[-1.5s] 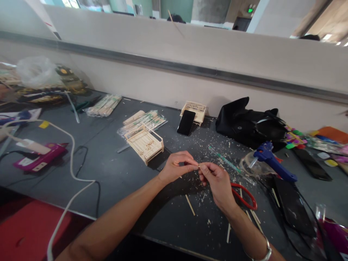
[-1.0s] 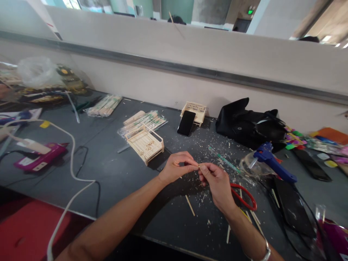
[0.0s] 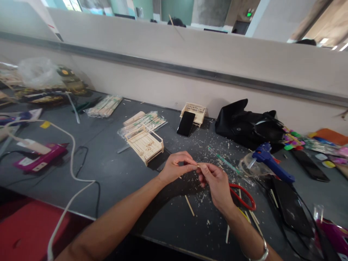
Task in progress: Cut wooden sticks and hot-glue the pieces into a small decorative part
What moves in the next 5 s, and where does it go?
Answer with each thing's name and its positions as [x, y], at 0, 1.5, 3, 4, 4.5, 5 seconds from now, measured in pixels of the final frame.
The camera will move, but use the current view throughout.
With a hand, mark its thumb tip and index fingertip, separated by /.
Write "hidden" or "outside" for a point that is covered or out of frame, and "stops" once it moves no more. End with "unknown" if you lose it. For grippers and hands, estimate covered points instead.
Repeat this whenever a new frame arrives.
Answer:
blue hot glue gun: [268, 159] [268, 159] hidden [219, 188] stops
small glued wooden decoration: [197, 166] [197, 166] [186, 158] [190, 163] stops
left hand: [199, 167]/[197, 167] [199, 168]/[198, 167] [185, 156]/[182, 159] [190, 163]/[187, 163] stops

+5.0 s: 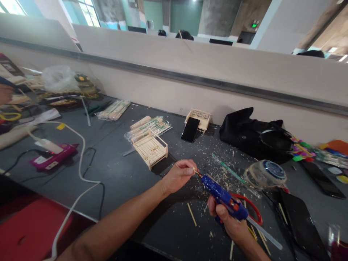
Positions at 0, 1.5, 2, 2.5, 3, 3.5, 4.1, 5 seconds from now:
blue hot glue gun: [222, 196] [224, 196] [241, 189] [260, 182] [281, 174] stops
small glued wooden decoration: [194, 170] [194, 168] [194, 166] [191, 161] [191, 161] [191, 162] [198, 169] [201, 175]
left hand: [195, 172]/[192, 171] [194, 169]/[192, 169] [192, 165]/[189, 165] [191, 162]/[187, 164] [192, 162]/[188, 164] [192, 163]/[188, 164] [199, 172]/[195, 171] [202, 177]/[199, 175]

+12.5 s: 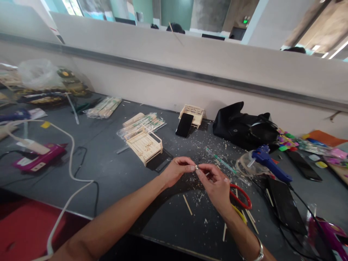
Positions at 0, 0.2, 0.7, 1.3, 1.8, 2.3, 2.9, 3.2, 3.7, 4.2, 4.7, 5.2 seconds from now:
right hand: [198, 169]/[198, 169] [199, 169]/[197, 171] [201, 166]/[197, 167] [202, 167]/[197, 168] [201, 168]/[197, 162] [200, 169]/[194, 164] [201, 168]/[195, 165] [202, 167]/[197, 167] [203, 167]/[197, 168] [202, 168]/[196, 168] [200, 169]/[196, 165] [200, 170]/[195, 168]

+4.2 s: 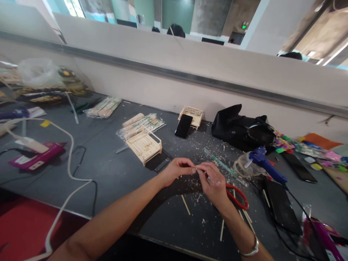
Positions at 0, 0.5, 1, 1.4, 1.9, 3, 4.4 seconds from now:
blue hot glue gun: [263, 162] [263, 162] [263, 162] [263, 162] [263, 162] [262, 160] [215, 174]
small glued wooden decoration: [196, 168] [195, 167] [195, 169] [195, 169] [194, 169] [189, 164] [188, 161]
left hand: [199, 172]/[195, 170] [197, 168]/[194, 168] [197, 170]/[195, 169] [197, 169]/[195, 169] [197, 172]/[195, 169] [191, 162]/[188, 164] [189, 161]/[187, 161]
right hand: [200, 169]/[195, 169] [198, 169]/[195, 166] [198, 170]/[194, 168] [197, 170]/[193, 168] [198, 171]/[192, 168] [253, 164]/[260, 158] [212, 179]/[207, 184]

